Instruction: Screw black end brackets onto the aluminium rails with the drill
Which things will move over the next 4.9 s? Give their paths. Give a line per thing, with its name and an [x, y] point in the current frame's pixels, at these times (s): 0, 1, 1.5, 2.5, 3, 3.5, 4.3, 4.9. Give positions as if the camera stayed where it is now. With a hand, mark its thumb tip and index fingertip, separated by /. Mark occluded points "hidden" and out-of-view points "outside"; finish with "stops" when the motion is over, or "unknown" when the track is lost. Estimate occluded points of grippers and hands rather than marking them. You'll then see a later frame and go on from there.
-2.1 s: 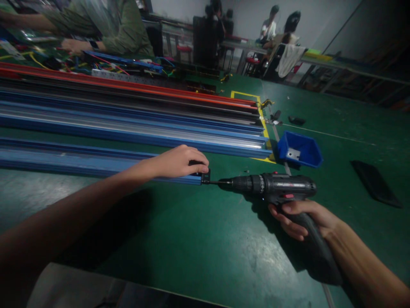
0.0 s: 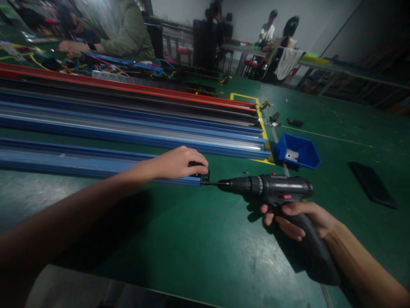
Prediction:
right hand: [283, 210]/[265, 209] [283, 210]/[277, 218] [283, 210]/[277, 216] [282, 209]/[273, 215] stops

